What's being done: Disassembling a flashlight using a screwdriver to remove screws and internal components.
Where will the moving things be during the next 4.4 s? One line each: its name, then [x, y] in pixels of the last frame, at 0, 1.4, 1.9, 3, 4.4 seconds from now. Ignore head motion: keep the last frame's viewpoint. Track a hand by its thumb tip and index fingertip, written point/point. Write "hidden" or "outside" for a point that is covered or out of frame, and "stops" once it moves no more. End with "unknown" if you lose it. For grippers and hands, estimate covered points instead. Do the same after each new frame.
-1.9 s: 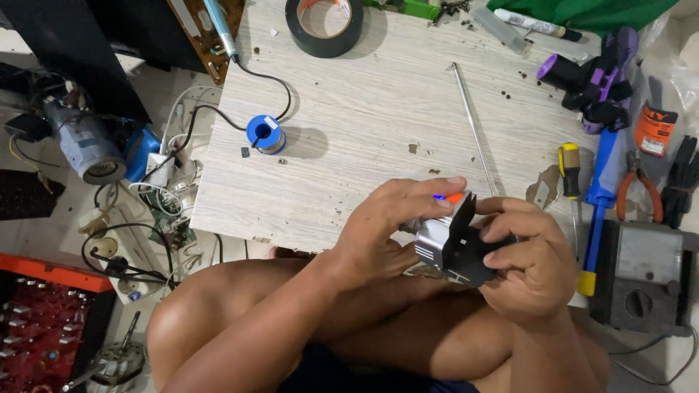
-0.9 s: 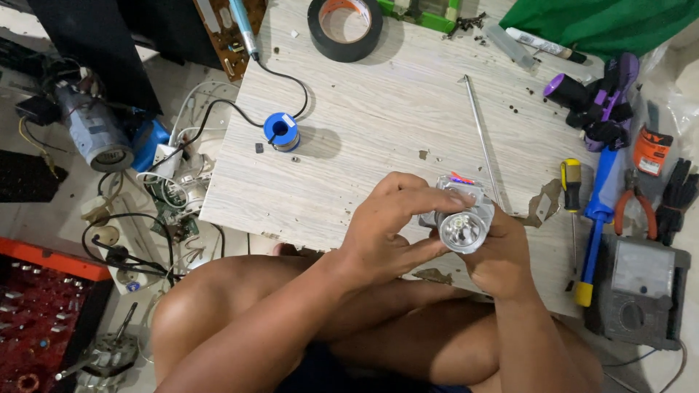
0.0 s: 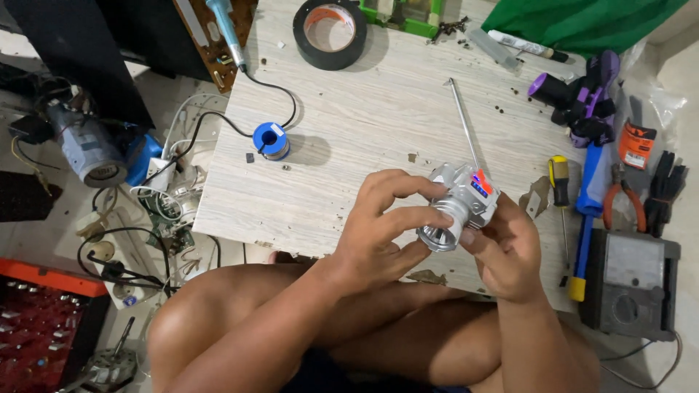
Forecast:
silver headlamp flashlight: [458, 203] [443, 214] [440, 213] [444, 219] [447, 222]
orange rubber button cover: [483, 182] [459, 237] [450, 233] [446, 233] [442, 231]
left hand: [432, 239]/[446, 218] [422, 241]/[425, 164] [428, 238]/[417, 164] [426, 241]/[425, 169] [418, 240]/[426, 165]
right hand: [466, 240]/[473, 194] [439, 255]/[486, 201] [434, 251]/[475, 201] [432, 256]/[477, 202] [431, 252]/[482, 206]

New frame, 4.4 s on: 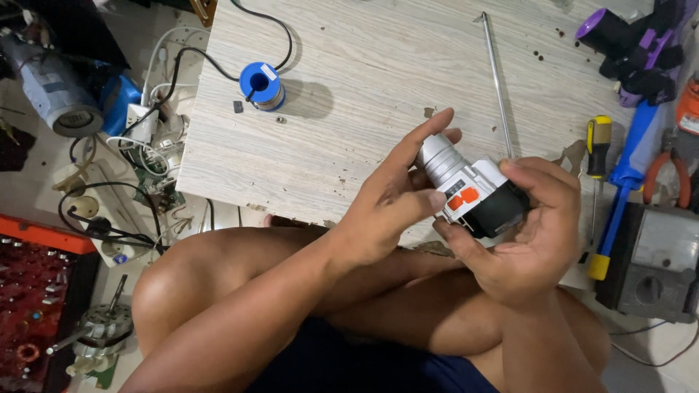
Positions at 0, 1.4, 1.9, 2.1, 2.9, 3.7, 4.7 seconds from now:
silver headlamp flashlight: [470, 189] [462, 165] [463, 165] [459, 161] [465, 169] [464, 169] [459, 164]
orange rubber button cover: [462, 199] [477, 203] [479, 203] [480, 196] [481, 206] [478, 214] [493, 203]
left hand: [433, 208]/[450, 118] [454, 217]/[439, 109] [457, 218]/[438, 110] [456, 215]/[438, 112] [463, 218]/[444, 123] [459, 226]/[426, 124] [461, 212]/[431, 117]
right hand: [446, 222]/[515, 170] [469, 219]/[491, 217] [479, 216]/[502, 219] [471, 212]/[501, 199] [476, 217]/[493, 212] [474, 219]/[496, 225] [484, 208]/[496, 200]

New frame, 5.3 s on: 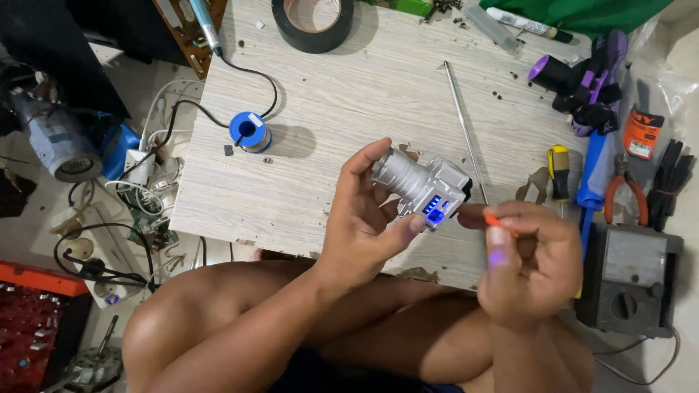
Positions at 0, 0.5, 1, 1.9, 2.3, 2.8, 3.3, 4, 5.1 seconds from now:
silver headlamp flashlight: [424, 186] [417, 186] [413, 189] [364, 184] [423, 224] [431, 195] [426, 196] stops
orange rubber button cover: [496, 222] [472, 195] [467, 207] [458, 227] [458, 227] hidden hidden hidden hidden
short yellow and black screwdriver: [559, 183] [559, 183] [559, 183] [559, 183] [574, 177] [639, 222] [553, 292] [539, 288] [546, 296]
left hand: [421, 230]/[388, 145] [404, 197]/[386, 135] [390, 184]/[387, 139] [348, 150]/[341, 122] [441, 272]/[419, 152] [439, 263]/[426, 142] [440, 256]/[417, 157] [442, 252]/[416, 156] [445, 254]/[416, 154]
right hand: [500, 232]/[514, 226] [471, 196]/[477, 188] [457, 206]/[457, 196] [569, 195]/[567, 188] [569, 219]/[572, 213] [540, 232]/[572, 210] [468, 258]/[499, 255] [458, 251]/[489, 250] [461, 254]/[495, 253]

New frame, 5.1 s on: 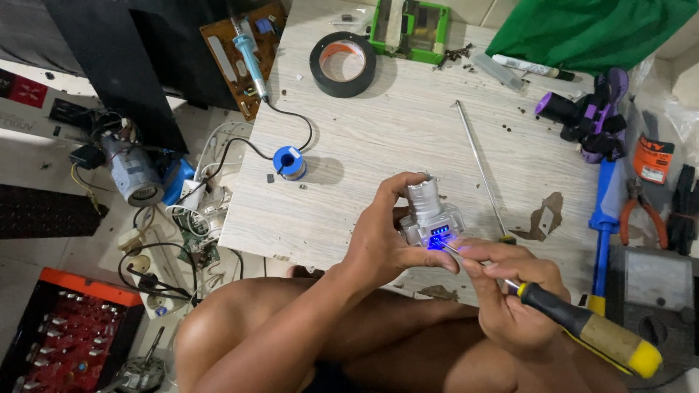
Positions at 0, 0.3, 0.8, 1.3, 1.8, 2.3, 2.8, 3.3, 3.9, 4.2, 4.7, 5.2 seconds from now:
short yellow and black screwdriver: [546, 305] [545, 305] [547, 308] [584, 311] [587, 310] [553, 310] [545, 311] [544, 308] [544, 311] [541, 311] [539, 310] [549, 311]
left hand: [452, 268]/[422, 180] [453, 269]/[423, 181] [452, 271]/[422, 179] [450, 274]/[422, 183] [448, 275]/[418, 183] [450, 271]/[412, 184] [448, 269]/[412, 185] [450, 266]/[411, 183] [449, 268]/[410, 183] [448, 267]/[405, 180] [449, 266]/[408, 181] [448, 270]/[411, 181]
right hand: [467, 268]/[497, 266] [467, 268]/[499, 268] [469, 271]/[501, 269] [499, 270]/[536, 273] [502, 268]/[540, 271] [476, 275]/[508, 273] [468, 273]/[499, 274] [468, 271]/[499, 270] [467, 275]/[498, 271] [466, 273]/[496, 273] [464, 273]/[493, 271] [468, 273]/[505, 272]

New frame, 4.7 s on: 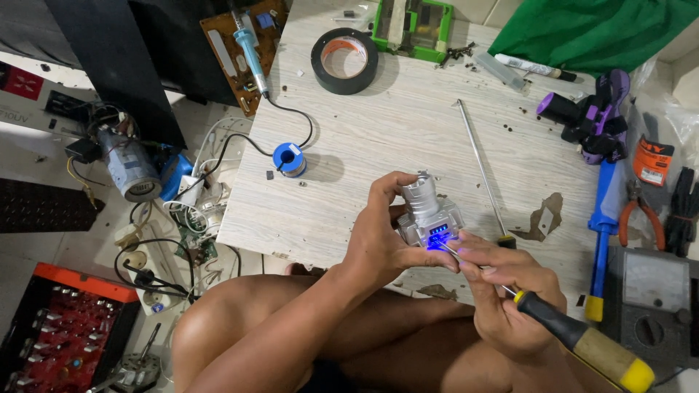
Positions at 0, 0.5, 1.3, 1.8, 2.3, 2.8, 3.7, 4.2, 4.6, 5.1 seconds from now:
silver headlamp flashlight: [428, 214] [431, 214] [430, 217] [430, 217] [429, 218] [432, 221] [350, 176] [433, 232] stops
short yellow and black screwdriver: [543, 312] [559, 313] [549, 319] [548, 322] [543, 329] [634, 256] [523, 186] [511, 187] [503, 187] [503, 187]
left hand: [451, 266]/[412, 179] [451, 270]/[414, 179] [450, 274]/[416, 181] [450, 275]/[416, 182] [448, 275]/[414, 183] [445, 280]/[417, 183] [355, 182]/[320, 136] [442, 277]/[430, 182] [446, 278]/[435, 187] [440, 277]/[431, 187]
right hand: [467, 273]/[496, 272] [471, 274]/[509, 273] [468, 278]/[500, 278] [465, 280]/[496, 280] [462, 284]/[493, 282] [594, 239]/[626, 230] [532, 211]/[538, 212] [515, 218]/[527, 212] [457, 253]/[451, 228] [455, 256]/[448, 231]

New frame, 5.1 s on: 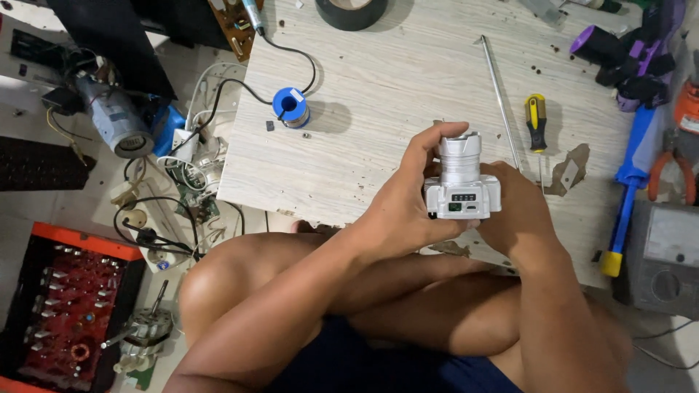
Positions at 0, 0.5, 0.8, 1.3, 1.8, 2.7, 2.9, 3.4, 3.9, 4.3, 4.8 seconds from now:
silver headlamp flashlight: [462, 180] [443, 168] [446, 170] [448, 172] [449, 173] [455, 173] stops
orange rubber button cover: hidden [513, 169] [520, 182] [509, 185] [502, 188] [538, 186] [521, 186] [494, 187] [476, 190] stops
left hand: [463, 227]/[459, 127] [450, 212]/[434, 116] [454, 212]/[441, 119] [451, 214]/[444, 123] [451, 215]/[444, 125] [462, 217]/[450, 123] [461, 215]/[445, 123] [449, 205]/[440, 117] [452, 204]/[441, 123] [451, 205]/[450, 128] [451, 206]/[448, 127]
right hand: [472, 207]/[466, 181] [528, 179]/[531, 152] [528, 197]/[545, 158] [516, 205]/[548, 160] [504, 208]/[533, 160] [526, 196]/[539, 185] [517, 198]/[528, 182] [501, 202]/[511, 187] [482, 206]/[487, 191] [475, 207]/[477, 192] [475, 207]/[482, 190]

